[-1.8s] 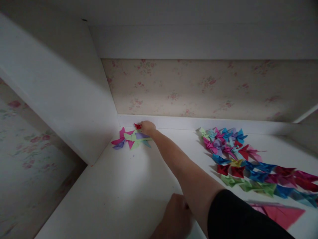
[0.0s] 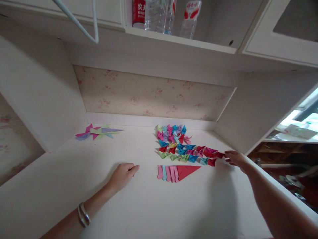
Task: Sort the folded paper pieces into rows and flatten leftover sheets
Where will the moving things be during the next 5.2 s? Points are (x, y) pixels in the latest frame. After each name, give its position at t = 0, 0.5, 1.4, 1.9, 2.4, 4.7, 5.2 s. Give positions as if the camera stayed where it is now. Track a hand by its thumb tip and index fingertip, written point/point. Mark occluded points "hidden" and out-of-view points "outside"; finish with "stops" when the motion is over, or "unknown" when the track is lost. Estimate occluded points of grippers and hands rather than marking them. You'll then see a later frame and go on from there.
lavender folded paper triangle: (109, 130) (109, 130) (109, 130) (109, 130) (109, 130) (116, 126) (137, 156)
left hand: (139, 165)/(131, 177) (137, 165)/(132, 176) (131, 162)/(126, 172) (130, 161)/(126, 172) (129, 160)/(125, 170) (112, 125)/(114, 128) (133, 155)/(133, 154)

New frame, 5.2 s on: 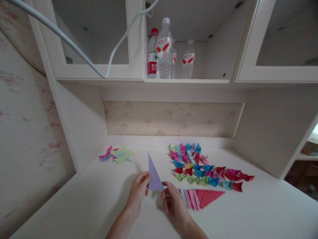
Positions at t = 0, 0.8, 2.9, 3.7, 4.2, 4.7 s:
lavender folded paper triangle: (154, 177) (158, 179) hidden (210, 200) stops
light green folded paper triangle: (122, 155) (122, 155) (122, 155) (122, 155) (122, 153) (153, 166)
left hand: (151, 175)/(151, 175) (156, 180)/(155, 192) (163, 207)/(168, 202) (129, 168)/(132, 165) (121, 162)/(122, 162) (146, 165)/(147, 163)
right hand: (168, 182)/(160, 183) (163, 188)/(157, 188) unknown

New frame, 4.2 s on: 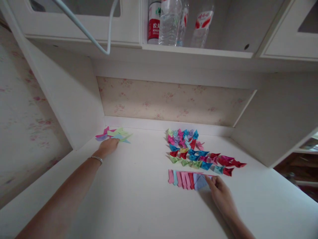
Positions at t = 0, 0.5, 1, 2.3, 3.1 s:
light green folded paper triangle: (118, 134) (149, 149) (218, 183) hidden (197, 172)
left hand: (117, 142)/(119, 143) (142, 147)/(143, 145) (203, 174)/(202, 176) (162, 168)/(153, 172) (152, 169)/(143, 173)

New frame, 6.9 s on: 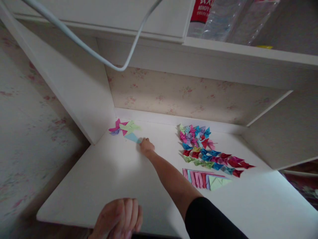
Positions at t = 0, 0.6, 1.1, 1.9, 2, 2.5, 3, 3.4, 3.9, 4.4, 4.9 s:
light blue folded paper triangle: (133, 137) (148, 146) (182, 186) (222, 183) stops
light green paper pinwheel: (129, 127) (129, 127) (129, 127) (129, 127) (129, 127) (129, 127) (129, 127) (130, 126) (131, 128) (155, 154) (203, 208)
left hand: (123, 202)/(120, 230) (149, 185)/(146, 198) (174, 184)/(173, 187) (184, 198)/(182, 202) (183, 196)/(182, 201) (161, 173)/(161, 176) (132, 136)/(131, 137) (132, 131)/(128, 132) (133, 133)/(131, 134) unknown
right hand: (141, 144)/(143, 141) (158, 157)/(157, 152) (198, 194)/(193, 195) (228, 178)/(225, 180) (225, 178)/(222, 178) (229, 182)/(227, 178) unknown

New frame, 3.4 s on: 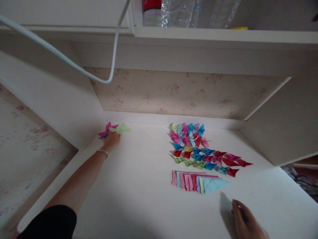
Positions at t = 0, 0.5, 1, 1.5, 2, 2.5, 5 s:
light green paper pinwheel: (120, 129) (121, 130) (141, 156) (188, 217) (186, 211) (180, 215) (180, 215)
right hand: (233, 207)/(233, 204) (231, 206)/(231, 202) (230, 205)/(230, 201) (230, 204)/(228, 201) (231, 206)/(228, 202) (231, 201)/(230, 200) unknown

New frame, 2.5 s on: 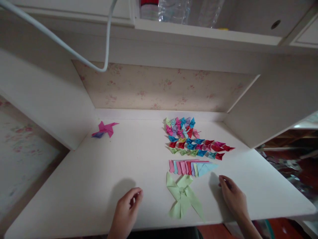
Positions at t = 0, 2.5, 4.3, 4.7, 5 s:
magenta paper pinwheel: (106, 129) hidden (196, 196) stops
purple origami boat: (98, 135) (98, 135) (103, 136) (102, 136) (106, 135)
left hand: (142, 193)/(143, 192) (116, 183)/(117, 185) (102, 142)/(99, 139) (97, 139)/(96, 136) (103, 137)/(101, 136)

